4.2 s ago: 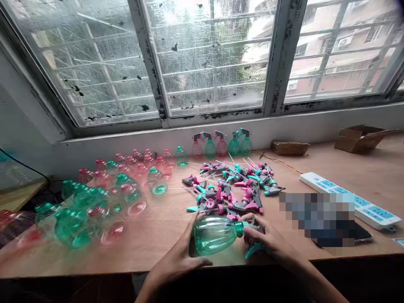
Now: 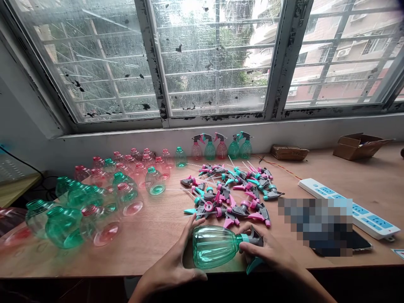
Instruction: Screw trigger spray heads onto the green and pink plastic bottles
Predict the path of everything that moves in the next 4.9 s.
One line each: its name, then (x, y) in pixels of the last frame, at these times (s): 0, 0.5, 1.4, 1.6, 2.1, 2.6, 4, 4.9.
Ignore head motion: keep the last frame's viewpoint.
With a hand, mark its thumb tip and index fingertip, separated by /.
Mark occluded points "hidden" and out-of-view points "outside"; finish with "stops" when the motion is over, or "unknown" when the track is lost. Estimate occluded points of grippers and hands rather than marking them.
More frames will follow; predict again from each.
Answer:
left hand: (204, 281)/(197, 215) (206, 275)/(205, 223) (202, 264)/(198, 213) stops

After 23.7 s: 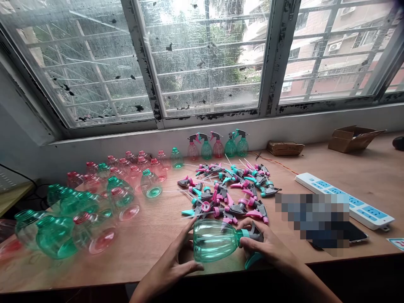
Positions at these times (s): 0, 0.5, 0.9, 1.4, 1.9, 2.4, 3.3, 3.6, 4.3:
left hand: (199, 267)/(197, 218) (199, 262)/(196, 219) (198, 264)/(197, 219) (202, 265)/(196, 216) (200, 257)/(199, 220) (200, 269)/(198, 219) stops

